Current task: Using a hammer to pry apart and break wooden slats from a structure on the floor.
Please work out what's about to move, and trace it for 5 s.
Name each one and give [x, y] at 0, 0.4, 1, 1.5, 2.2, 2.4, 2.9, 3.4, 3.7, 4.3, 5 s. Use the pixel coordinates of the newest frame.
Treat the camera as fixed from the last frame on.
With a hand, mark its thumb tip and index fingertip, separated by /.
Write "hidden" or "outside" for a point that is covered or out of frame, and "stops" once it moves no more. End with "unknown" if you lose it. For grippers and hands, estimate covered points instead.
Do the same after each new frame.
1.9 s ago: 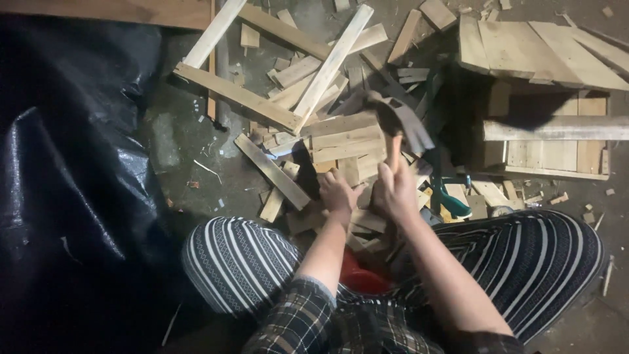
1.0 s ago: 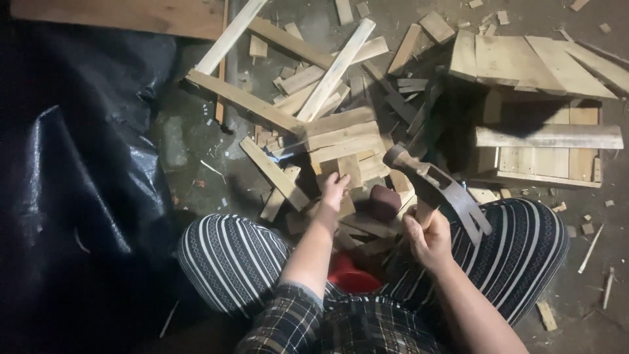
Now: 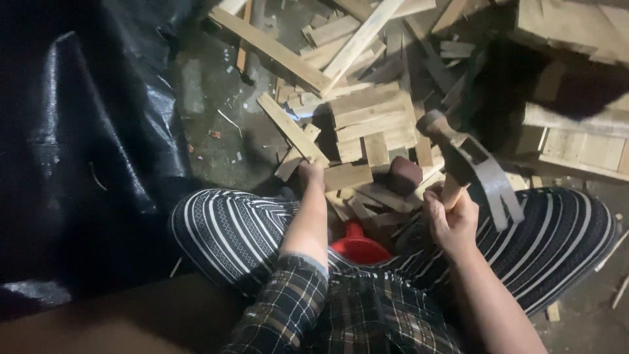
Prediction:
claw hammer: [450, 195] [452, 198] [466, 192] [478, 193] [400, 244] [394, 248] stops
narrow wooden slat: [384, 198] [384, 198] [384, 198] [396, 191] [380, 188] [347, 172] [388, 140] [382, 135] [379, 141] stops
wide brown wooden slat: [339, 177] [339, 180] [309, 181] [310, 184] [310, 184] [310, 184] [310, 184] [310, 184] [310, 184] [310, 184] [318, 180]
left hand: [318, 158]/[312, 159] [352, 185]/[339, 169] [325, 157]/[323, 162] [365, 189]/[363, 183] [355, 195]/[347, 191] [315, 163]/[315, 166] [363, 144]/[363, 137] [361, 151]/[348, 132] [332, 152]/[322, 143] [334, 146]/[332, 144] [317, 164]/[305, 158]
right hand: [425, 196]/[429, 194] [430, 190]/[433, 189] [458, 178]/[454, 178] [474, 180]/[473, 182] [401, 224]/[403, 201] [387, 229]/[390, 209] [383, 231]/[384, 215] [376, 231]/[377, 217] stops

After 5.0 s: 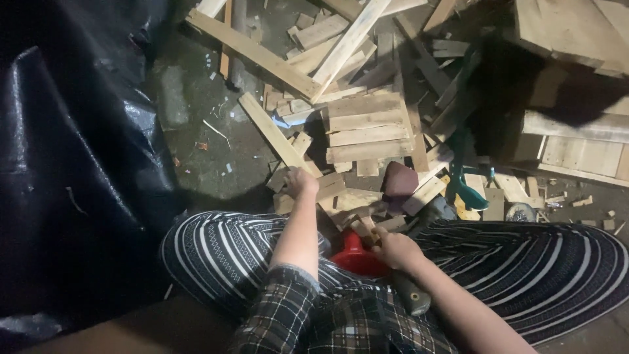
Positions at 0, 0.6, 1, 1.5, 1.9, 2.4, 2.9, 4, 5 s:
wide brown wooden slat: [312, 192] [316, 191] [349, 186] [374, 182] [372, 173] stops
left hand: [310, 174]/[297, 168] [304, 187]/[306, 191] [333, 187]/[336, 183] [360, 180]/[361, 172] [337, 173]/[330, 176] [330, 175]/[328, 172] [328, 171]/[324, 170] stops
right hand: [377, 248]/[376, 232] [377, 246]/[377, 231] [378, 247]/[377, 229] [400, 173]/[405, 174] [414, 164]/[410, 164] [405, 172]/[406, 168] [404, 172]/[409, 165] [398, 172]/[410, 162] [403, 178]/[416, 164]

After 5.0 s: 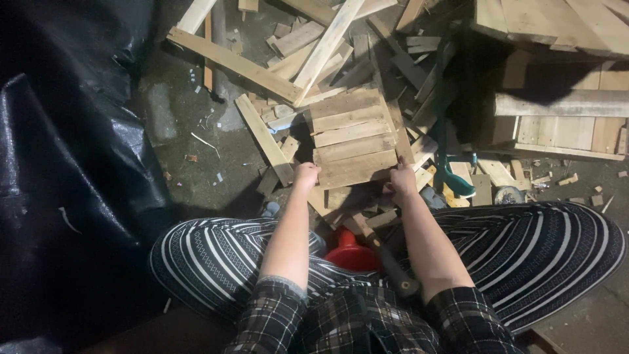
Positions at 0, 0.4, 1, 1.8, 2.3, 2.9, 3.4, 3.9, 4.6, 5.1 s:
wide brown wooden slat: [357, 169] [357, 169] [355, 180] [337, 189] stops
left hand: [318, 169]/[316, 168] [319, 169]/[315, 168] [317, 182]/[316, 181] [318, 160]/[314, 160] [318, 161]/[312, 156] [313, 145]/[308, 146] [318, 145]/[316, 147] [316, 147]/[314, 148] [315, 145]/[313, 147] [320, 151]/[316, 152]
right hand: [392, 172]/[403, 157] [393, 176]/[408, 158] [390, 181]/[389, 169] [374, 172]/[375, 161] [369, 177]/[374, 158] [368, 170]/[371, 166] [359, 168]/[363, 169] [364, 168]/[367, 168] [368, 165]/[369, 167] [373, 162]/[379, 155]

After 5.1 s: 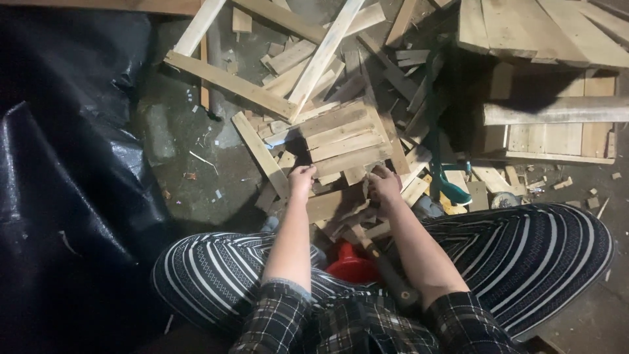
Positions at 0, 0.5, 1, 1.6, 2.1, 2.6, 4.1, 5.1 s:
left hand: [315, 168]/[312, 169] [313, 170]/[309, 169] [313, 169]/[308, 169] [303, 165]/[306, 170] [291, 175]/[290, 178] [286, 181]/[283, 181] [288, 188]/[288, 187] [293, 187]/[290, 187]
right hand: [368, 178]/[373, 171] [367, 178]/[373, 168] [366, 177]/[372, 168] [490, 161]/[494, 133] [529, 222]/[534, 217] [497, 210]/[499, 207] [493, 203]/[494, 205] [495, 207]/[495, 197]

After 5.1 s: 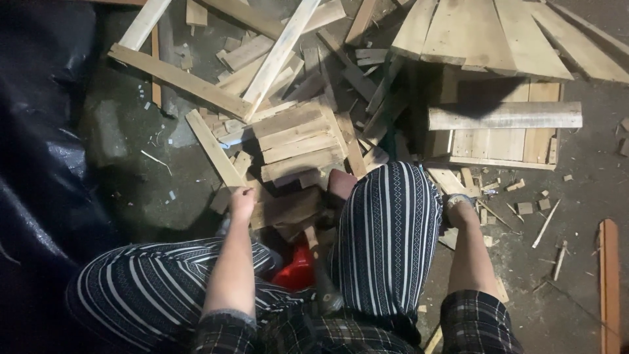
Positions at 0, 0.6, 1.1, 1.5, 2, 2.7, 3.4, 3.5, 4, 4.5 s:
narrow wooden slat: [302, 163] [302, 163] [302, 163] [302, 163] [318, 158] [304, 160] stops
left hand: [254, 191]/[251, 190] [252, 190]/[249, 189] [252, 190]/[249, 189] [243, 181]/[240, 179] [286, 162]/[286, 158] [299, 175]/[292, 172] [294, 174]/[291, 169] [295, 174]/[292, 170] [298, 170]/[297, 164] [300, 165]/[297, 165]
right hand: [459, 212]/[460, 202] [461, 195]/[464, 192] [463, 191]/[464, 185] [475, 188]/[478, 182] [380, 162]/[372, 143] [316, 169]/[319, 162] [305, 166]/[304, 159] [304, 165]/[304, 160] [299, 165]/[297, 163] [305, 182]/[310, 170]

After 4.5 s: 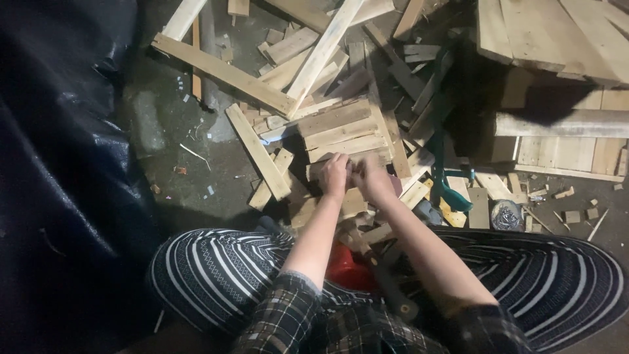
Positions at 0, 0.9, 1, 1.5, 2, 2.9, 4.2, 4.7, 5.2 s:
claw hammer: [376, 267] [406, 230] [406, 215] [383, 191] [377, 192] stops
left hand: [350, 163]/[347, 163] [342, 152]/[345, 153] [337, 157]/[339, 152] [345, 153]/[338, 155] [347, 166]/[342, 166] [334, 172]/[330, 176] [347, 180]/[351, 185] [345, 178]/[349, 181] [347, 176]/[349, 180]
right hand: [357, 182]/[362, 169] [387, 205]/[385, 188] [387, 196]/[382, 187] [367, 176]/[373, 179] [365, 179]/[371, 180] [365, 174]/[370, 177] [361, 181]/[369, 183] stops

